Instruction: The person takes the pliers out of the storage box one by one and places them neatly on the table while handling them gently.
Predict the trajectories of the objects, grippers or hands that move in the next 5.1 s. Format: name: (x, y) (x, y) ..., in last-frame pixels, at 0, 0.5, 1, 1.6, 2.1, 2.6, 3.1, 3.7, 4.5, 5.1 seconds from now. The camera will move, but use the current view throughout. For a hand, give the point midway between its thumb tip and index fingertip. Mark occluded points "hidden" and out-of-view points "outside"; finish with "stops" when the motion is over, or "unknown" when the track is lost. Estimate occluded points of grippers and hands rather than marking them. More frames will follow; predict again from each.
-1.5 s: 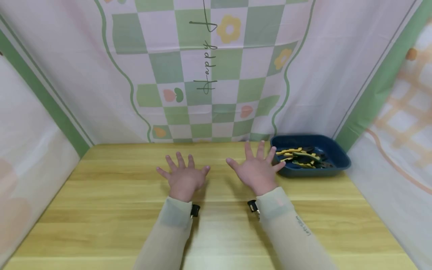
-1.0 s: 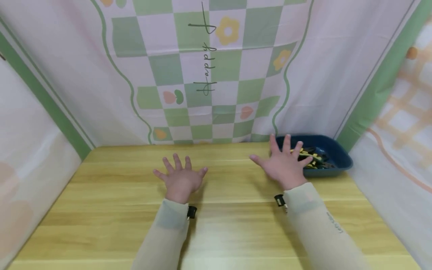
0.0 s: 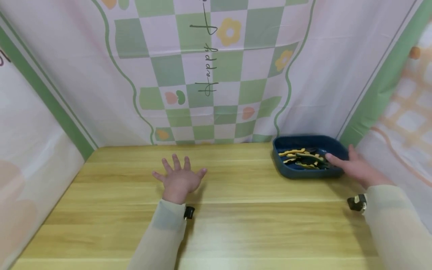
dark blue storage box: (312, 157) (310, 157) (307, 157) (306, 157) (306, 157) (302, 158) (295, 158) (282, 160) (264, 164) (255, 172)
right hand: (349, 150) (347, 151) (341, 156) (342, 157) (342, 158) (338, 158) (331, 159) (316, 158) (299, 162) (290, 170)

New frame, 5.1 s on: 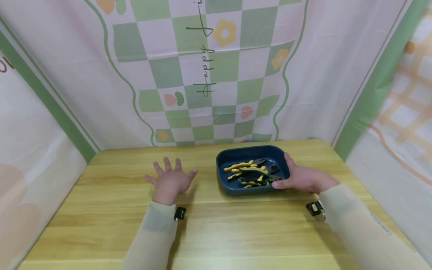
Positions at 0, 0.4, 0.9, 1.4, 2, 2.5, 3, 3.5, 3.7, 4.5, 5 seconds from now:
dark blue storage box: (253, 170) (246, 177) (245, 178) (242, 181) (239, 186) stops
yellow and black needle-nose pliers: (257, 184) (257, 184) (257, 184) (257, 184) (257, 184) (257, 184) (257, 184) (257, 184) (257, 184) (257, 184) (244, 196)
right hand: (289, 168) (283, 175) (283, 173) (280, 178) (277, 184) stops

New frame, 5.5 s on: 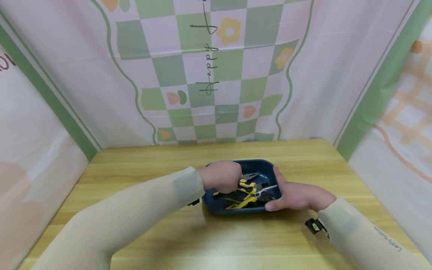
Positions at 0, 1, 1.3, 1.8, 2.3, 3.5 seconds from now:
yellow and black needle-nose pliers: (250, 196) (230, 156) (208, 150) (182, 161) (167, 180) (164, 192)
left hand: (242, 186) (222, 159) (203, 155) (178, 166) (163, 186) (177, 206)

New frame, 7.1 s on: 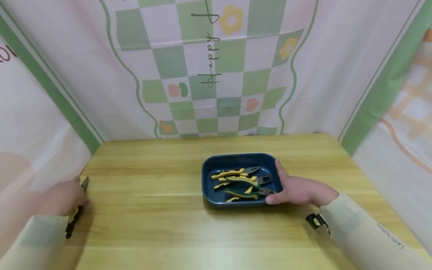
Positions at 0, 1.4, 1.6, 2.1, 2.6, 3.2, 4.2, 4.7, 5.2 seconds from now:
green and yellow combination pliers: (249, 188) (249, 188) (249, 188) (249, 188) (250, 189) (250, 189) (250, 188) (247, 184) (243, 170)

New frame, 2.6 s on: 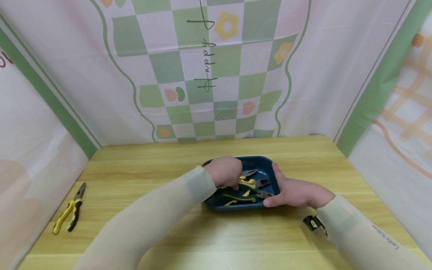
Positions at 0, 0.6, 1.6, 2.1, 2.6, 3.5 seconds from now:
green and yellow combination pliers: (248, 191) (248, 192) (247, 190) (245, 187) (241, 173) (239, 160)
left hand: (246, 187) (245, 186) (246, 179) (240, 174) (231, 168) (240, 169)

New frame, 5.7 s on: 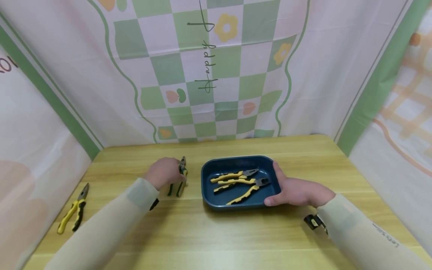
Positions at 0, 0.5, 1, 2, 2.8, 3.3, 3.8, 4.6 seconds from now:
green and yellow combination pliers: (180, 175) (181, 176) (164, 185) (124, 196) (102, 202) (98, 203) (97, 204) (95, 206)
left hand: (191, 176) (191, 186) (175, 193) (138, 202) (117, 207) (113, 208) (112, 209) (110, 210)

